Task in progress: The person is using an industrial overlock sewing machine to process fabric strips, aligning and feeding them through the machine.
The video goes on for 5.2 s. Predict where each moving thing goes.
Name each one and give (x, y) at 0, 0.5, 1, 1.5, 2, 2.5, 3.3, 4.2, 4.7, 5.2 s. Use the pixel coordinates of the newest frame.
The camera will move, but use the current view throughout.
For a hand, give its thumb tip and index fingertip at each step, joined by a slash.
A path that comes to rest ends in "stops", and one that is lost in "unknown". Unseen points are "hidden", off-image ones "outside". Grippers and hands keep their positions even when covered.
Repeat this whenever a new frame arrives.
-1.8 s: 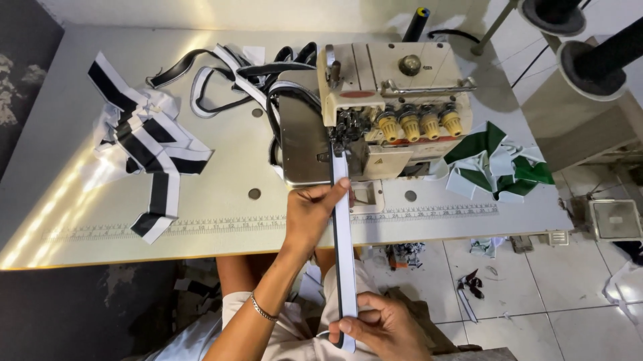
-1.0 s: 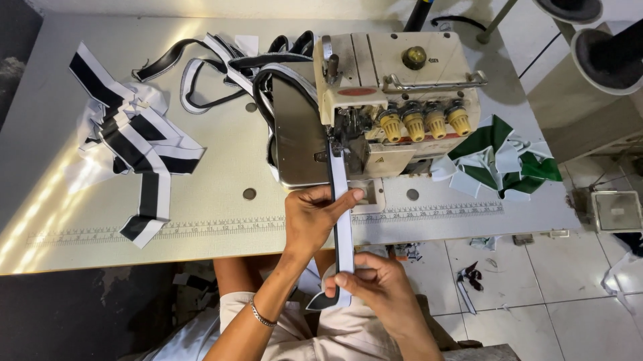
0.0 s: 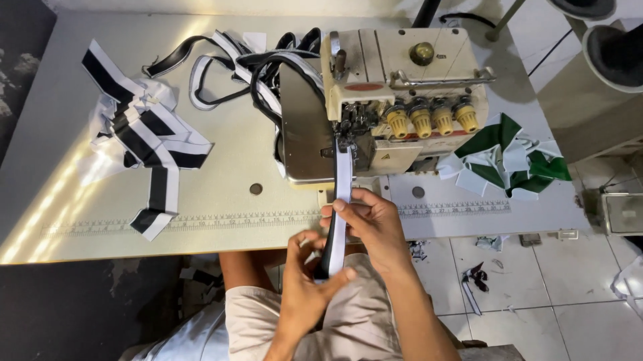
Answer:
white and dark green folded fabric strip: (343, 186) (340, 203) (344, 214) (345, 216) (341, 214) (341, 217) (342, 217) (341, 219) (340, 216) (348, 233)
left hand: (352, 266)/(322, 234) (319, 277)/(323, 281) (341, 288)/(337, 285) (326, 283)/(329, 279) (329, 292)/(327, 281) (334, 297)/(334, 293) (335, 303)/(333, 292) (329, 314)/(336, 291) (343, 332)/(349, 317) (341, 168)/(356, 188)
right hand: (336, 204)/(335, 199) (336, 240)/(335, 233) (340, 274)/(341, 253) (336, 274)/(336, 271) (334, 284)/(332, 277) (338, 289)/(337, 278) (338, 297)/(338, 280) (341, 308)/(332, 289) (330, 297)/(332, 282) (347, 310)/(338, 304)

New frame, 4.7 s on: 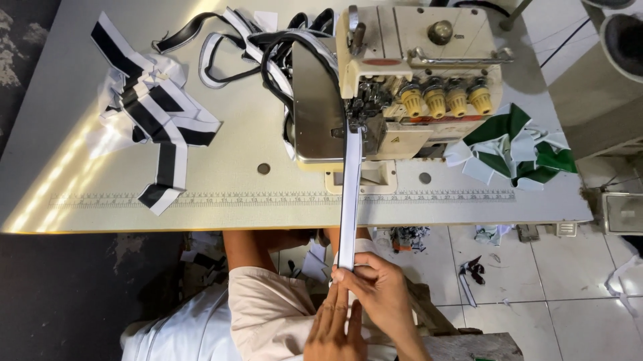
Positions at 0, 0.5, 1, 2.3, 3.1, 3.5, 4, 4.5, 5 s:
white and dark green folded fabric strip: (350, 201) (359, 215) (355, 217) (359, 215) (359, 214) (357, 217) (357, 212) (358, 206) (357, 193)
left hand: (350, 313)/(356, 299) (355, 150)/(369, 172) (360, 210)/(348, 205) (362, 190)/(351, 140) (344, 296)/(358, 244) (349, 223)/(355, 155) (352, 222)/(361, 160) (350, 227)/(361, 163) (352, 232)/(364, 170)
right hand: (337, 280)/(339, 266) (356, 291)/(347, 286) (349, 286)/(345, 283) (352, 285)/(347, 286) (351, 285)/(345, 283) (350, 285)/(344, 284) (347, 280)/(343, 282) (348, 266)/(343, 264) (348, 238)/(343, 235)

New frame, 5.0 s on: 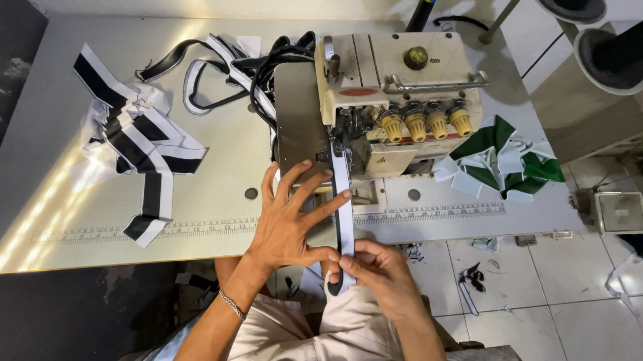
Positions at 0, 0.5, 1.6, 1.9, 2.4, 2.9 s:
white and dark green folded fabric strip: (344, 217) (341, 216) (335, 188) (335, 185) (337, 188) (336, 181)
left hand: (339, 260)/(349, 194) (333, 261)/(341, 192) (333, 262)/(336, 196) (344, 258)/(332, 199) (349, 242)/(329, 187) (353, 234)/(330, 183)
right hand: (337, 262)/(333, 259) (337, 258)/(334, 255) (333, 201)/(350, 186) (333, 201)/(349, 186) (332, 206)/(348, 190) (335, 197)/(350, 183)

